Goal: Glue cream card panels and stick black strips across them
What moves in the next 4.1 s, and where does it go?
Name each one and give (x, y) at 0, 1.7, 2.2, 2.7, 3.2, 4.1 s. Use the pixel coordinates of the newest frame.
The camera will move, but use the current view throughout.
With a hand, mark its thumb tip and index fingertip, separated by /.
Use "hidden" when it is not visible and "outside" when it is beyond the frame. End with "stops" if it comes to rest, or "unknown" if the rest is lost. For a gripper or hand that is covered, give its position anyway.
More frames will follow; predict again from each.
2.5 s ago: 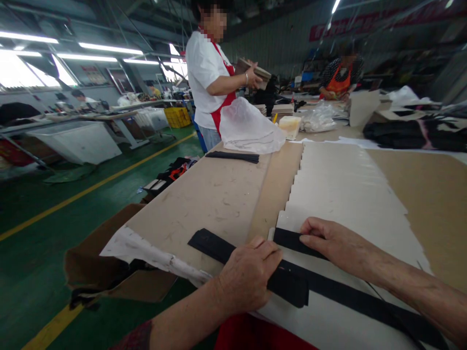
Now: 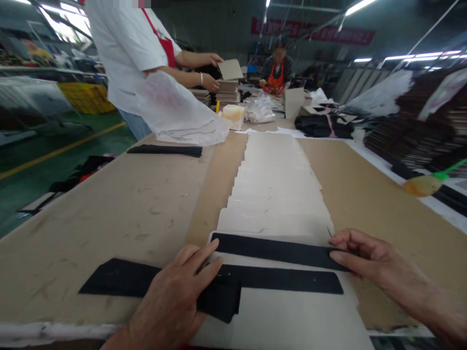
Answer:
bundle of black strips: (157, 284) hidden (164, 286) (169, 288) (162, 294) (164, 294)
black strip: (279, 251) (265, 246) (268, 246) (276, 248) stops
right hand: (330, 254)/(332, 250) (324, 243)/(328, 250) (333, 260)/(305, 245) (322, 267)/(285, 246) (329, 269)/(299, 247) (335, 269)/(305, 249)

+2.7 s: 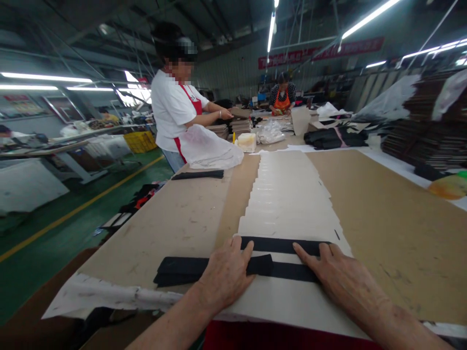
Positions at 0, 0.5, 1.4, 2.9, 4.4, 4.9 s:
bundle of black strips: (208, 269) (203, 273) (204, 275) (195, 275) (199, 275) (200, 269)
black strip: (286, 246) (284, 247) (284, 247) (284, 244) hidden (465, 239)
cream card panel: (296, 280) (296, 280) (296, 280) (296, 280) hidden outside
left hand: (253, 272)/(253, 243) (240, 273)/(244, 248) (238, 274)/(243, 247) (235, 267)/(244, 246) (234, 274)/(244, 260) (235, 267)/(242, 253)
right hand: (329, 263)/(295, 245) (337, 265)/(309, 247) (342, 264)/(313, 248) (383, 279)/(360, 260) unknown

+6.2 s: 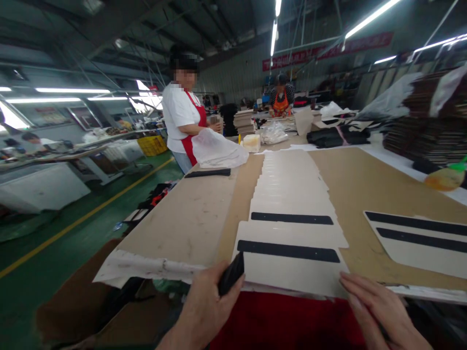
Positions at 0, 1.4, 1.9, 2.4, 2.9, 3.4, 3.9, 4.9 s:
bundle of black strips: (229, 276) (270, 304) (259, 292) (251, 307) (230, 257) (229, 263) (230, 264) (221, 258)
black strip: hidden (281, 291) (281, 298) (362, 257) (294, 226) (287, 235) (281, 233) (288, 235)
left hand: (241, 278)/(240, 281) (294, 305)/(293, 305) (285, 284)/(280, 287) (261, 310)/(261, 318) (253, 263)/(260, 248) (252, 263)/(255, 253) (251, 266)/(252, 235) (244, 262)/(252, 237)
right hand: (349, 309)/(340, 286) (293, 296)/(289, 291) (297, 279)/(288, 276) (355, 247)/(350, 245) (288, 225)/(288, 223) (263, 225)/(263, 229) (260, 226)/(260, 231) (330, 240)/(333, 238)

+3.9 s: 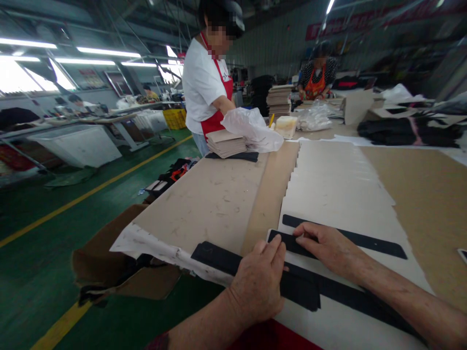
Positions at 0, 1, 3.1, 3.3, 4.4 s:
bundle of black strips: (252, 274) (242, 264) (241, 253) (244, 263) (225, 256)
black strip: (336, 261) (341, 262) (329, 248) (330, 251) (338, 257)
cream card panel: (339, 306) (339, 306) (339, 306) (339, 306) (329, 297)
left hand: (278, 285)/(283, 245) (269, 276)/(282, 246) (264, 270)/(284, 245) (270, 270)/(290, 242) (268, 256)/(275, 242)
right hand: (297, 238)/(293, 241) (407, 285)/(405, 280) (400, 275)/(403, 286) (404, 280)/(396, 282) outside/(344, 292)

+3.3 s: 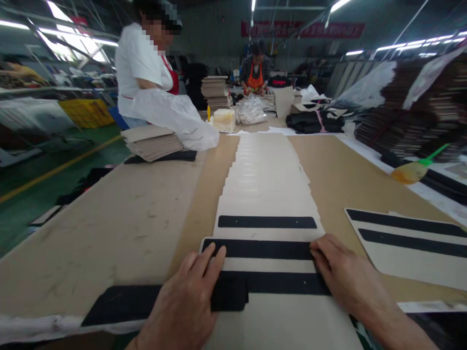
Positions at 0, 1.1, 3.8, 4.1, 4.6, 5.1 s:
bundle of black strips: (164, 301) (134, 304) (125, 313) (131, 310) outside outside
cream card panel: (270, 297) (258, 289) hidden outside stops
cream card panel: (269, 227) (269, 227) (269, 227) (269, 227) (270, 250) (263, 287)
left hand: (204, 292)/(225, 250) (201, 276)/(209, 256) (196, 266)/(204, 259) (204, 249)/(209, 238) (196, 315)/(212, 291) outside
right hand: (317, 251)/(313, 255) outside/(271, 289) unknown

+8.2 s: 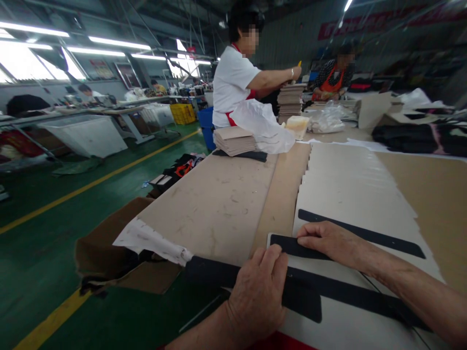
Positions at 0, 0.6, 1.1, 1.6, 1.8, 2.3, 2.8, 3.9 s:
bundle of black strips: (252, 284) (251, 281) (240, 276) (235, 270) stops
black strip: (343, 261) (341, 261) (340, 259) (329, 258) (328, 255) stops
left hand: (279, 294)/(285, 256) (290, 297)/(282, 251) (274, 289)/(280, 249) (264, 279)/(282, 249) (265, 280)/(285, 249) (264, 280)/(286, 251) (269, 277)/(285, 251) (264, 279)/(285, 250)
right hand: (298, 240)/(299, 249) (296, 240)/(297, 248) (397, 274)/(386, 264) (405, 281)/(401, 273) (407, 273)/(407, 269) (403, 266)/(410, 270) (396, 261)/(399, 265) (398, 267)/(397, 270)

